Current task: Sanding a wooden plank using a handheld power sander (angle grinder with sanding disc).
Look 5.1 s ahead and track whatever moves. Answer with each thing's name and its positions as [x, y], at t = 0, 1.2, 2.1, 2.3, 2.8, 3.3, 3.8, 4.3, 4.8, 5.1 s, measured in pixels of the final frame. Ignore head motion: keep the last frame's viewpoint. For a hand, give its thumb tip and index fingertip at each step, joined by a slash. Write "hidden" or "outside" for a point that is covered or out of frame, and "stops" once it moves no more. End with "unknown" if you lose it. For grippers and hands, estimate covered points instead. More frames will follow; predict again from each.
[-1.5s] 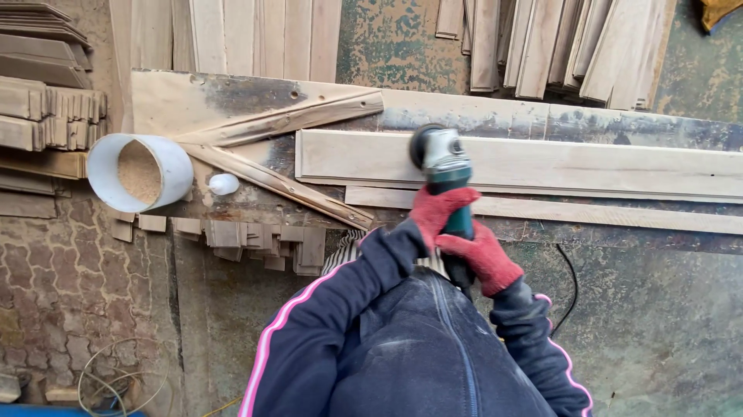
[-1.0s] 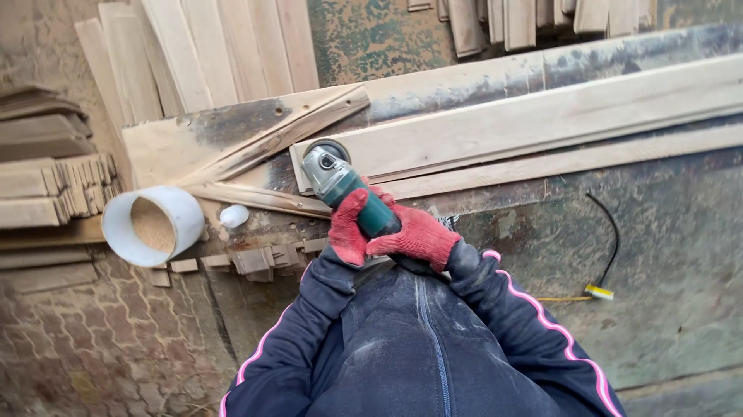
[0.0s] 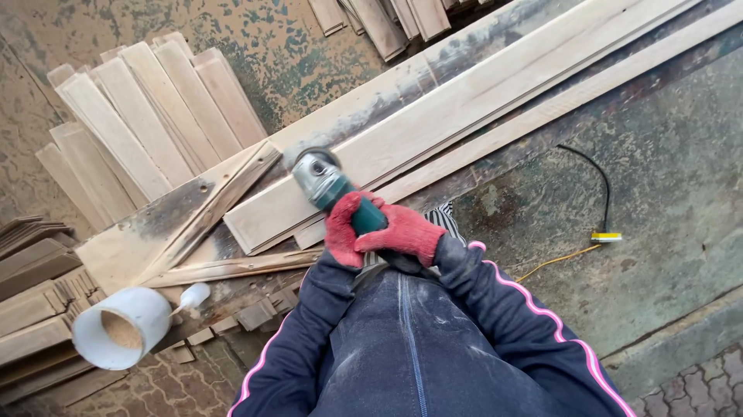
teal angle grinder with sanding disc: [341, 199] [396, 188] [473, 173] [446, 181] [452, 187] [333, 230] [431, 184] [369, 205] [341, 221] [440, 201]
left hand: [351, 191]/[363, 193] [414, 188]/[416, 180] [494, 170]/[488, 172] [470, 178]/[461, 174] [471, 185]/[463, 181] [352, 217]/[353, 216] [453, 179]/[448, 179] [401, 217]/[390, 195] [360, 210]/[361, 210] [467, 200]/[458, 196]
right hand: [353, 249]/[367, 233] [412, 235]/[424, 219] [468, 221]/[473, 211] [447, 228]/[453, 216] [444, 234]/[452, 225] [351, 274]/[363, 251] [430, 232]/[437, 222] [378, 254]/[386, 237] [354, 264]/[369, 245] [442, 248]/[452, 240]

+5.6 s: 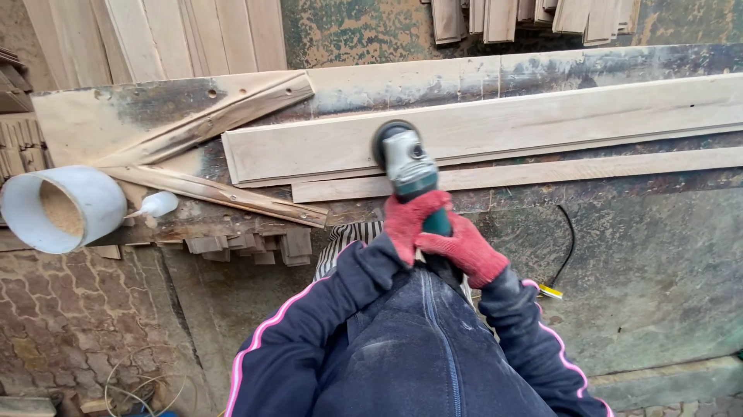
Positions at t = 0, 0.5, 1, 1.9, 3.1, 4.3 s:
teal angle grinder with sanding disc: [418, 190] [441, 191] [412, 203] [340, 179] [313, 161] [710, 318]
long wide pale wooden plank: [493, 127] [493, 127] [493, 127] [493, 127] [493, 127] [498, 113]
left hand: [450, 193]/[436, 186] [470, 190]/[457, 187] [440, 205]/[422, 192] [360, 173]/[364, 176] [324, 151]/[328, 155] [520, 144]/[529, 64]
right hand: [410, 245]/[420, 230] [428, 239]/[438, 230] [409, 252]/[419, 238] [345, 230]/[362, 215] [319, 211]/[336, 193] [661, 333]/[662, 294]

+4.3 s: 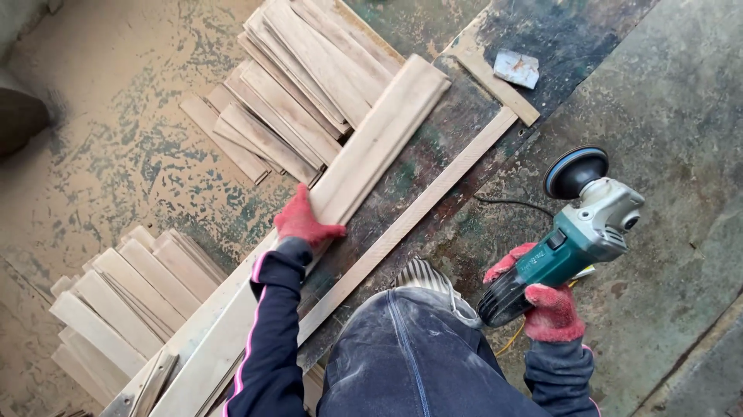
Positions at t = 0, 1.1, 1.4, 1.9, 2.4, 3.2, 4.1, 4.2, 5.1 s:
teal angle grinder with sanding disc: [563, 246] [512, 196] [505, 201] [506, 203] [514, 207] hidden [404, 303] [413, 316] [282, 380]
long wide pale wooden plank: [290, 255] [93, 271] [204, 356] [317, 285] [307, 277] [297, 272] [316, 235] [320, 228] [291, 301]
left hand: [348, 234]/[306, 189] outside [169, 393]/[173, 388] [279, 341]/[281, 338] [280, 331]/[291, 341] [293, 277]/[258, 273] [318, 249]/[282, 238] [320, 247]/[281, 236] [291, 386]/[292, 356]
right hand: [530, 299]/[519, 254] [504, 246]/[480, 217] [500, 250]/[476, 222] [500, 256]/[476, 225] [505, 259]/[483, 228] unknown

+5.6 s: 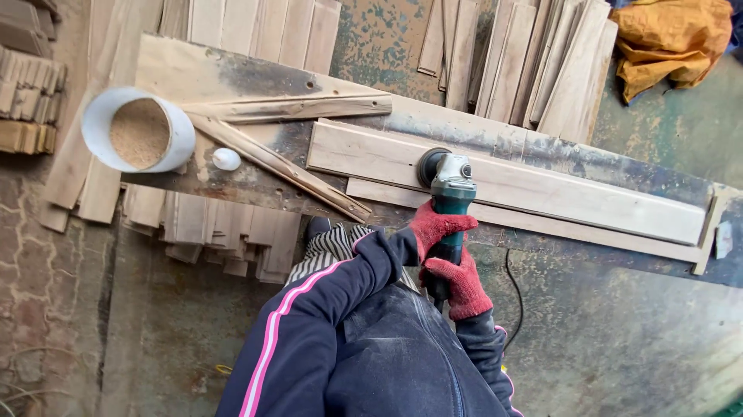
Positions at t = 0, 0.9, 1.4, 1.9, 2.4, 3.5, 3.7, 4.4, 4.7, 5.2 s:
teal angle grinder with sanding disc: [450, 208] [385, 185] [347, 178] [431, 197] [416, 191] [369, 192] [374, 194] [487, 209] [437, 199] [349, 193]
left hand: [476, 224]/[460, 212] [410, 187]/[398, 181] [378, 178]/[368, 175] [454, 208]/[440, 199] [440, 199]/[429, 192] [393, 199]/[387, 195] [408, 201]/[395, 196] [510, 224]/[489, 208] [457, 211]/[442, 202] [376, 197]/[367, 193]
right hand: [422, 264]/[436, 253] [371, 249]/[385, 234] [340, 239]/[355, 224] [406, 255]/[421, 245] [395, 252]/[411, 238] [365, 253]/[378, 232] [375, 259]/[387, 234] [453, 262]/[466, 251] [415, 257]/[427, 247] [344, 253]/[357, 236]

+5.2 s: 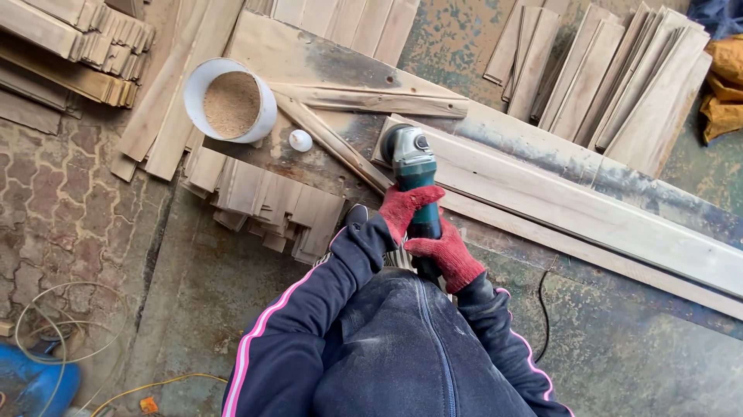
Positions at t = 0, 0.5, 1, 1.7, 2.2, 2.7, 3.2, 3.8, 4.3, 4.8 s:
teal angle grinder with sanding disc: [417, 183] [517, 221] [458, 194] [509, 211] [438, 189] [410, 179] [409, 186] [418, 168] [509, 214] [438, 182]
left hand: [445, 191]/[430, 186] [536, 242]/[520, 226] [482, 207]/[468, 197] [529, 230]/[513, 216] [455, 197]/[456, 201] [435, 190]/[428, 184] [440, 182]/[431, 197] [441, 172]/[433, 172] [532, 235]/[514, 218] [459, 185]/[448, 181]
right hand: [405, 242]/[418, 227] [479, 266]/[488, 264] [441, 250]/[452, 241] [471, 262]/[481, 256] [425, 248]/[437, 233] [403, 244]/[416, 230] [406, 244]/[418, 230] [408, 229]/[421, 220] [468, 264]/[476, 259] [421, 238]/[432, 228]

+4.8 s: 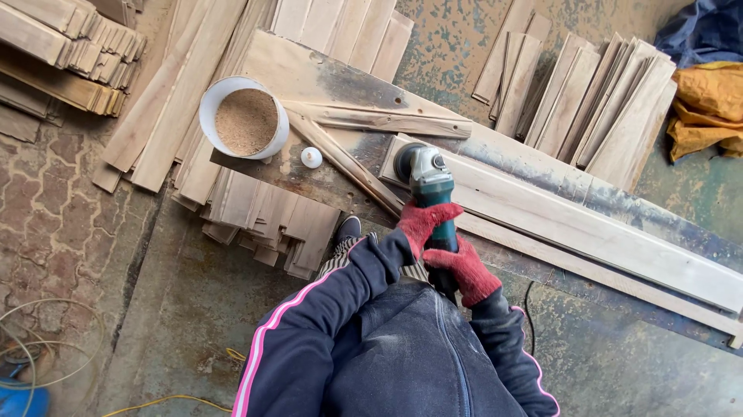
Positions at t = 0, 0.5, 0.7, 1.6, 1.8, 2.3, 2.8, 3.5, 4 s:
teal angle grinder with sanding disc: [434, 199] [426, 179] [422, 187] [409, 190] [426, 179] [407, 202] [406, 208] [471, 227] [468, 224]
left hand: [455, 203]/[443, 198] [442, 179]/[440, 183] [442, 190]/[438, 193] [434, 189]/[432, 198] [443, 182]/[439, 189] [434, 210]/[425, 205] [429, 211]/[425, 216] [488, 241]/[477, 236] [480, 231]/[467, 228]
right hand: [420, 255]/[430, 245] [408, 238]/[420, 232] [406, 247]/[420, 240] [401, 244]/[414, 235] [409, 234]/[422, 229] [403, 259]/[415, 243] [402, 264]/[413, 247] [450, 278]/[459, 272] [448, 268]/[458, 269]

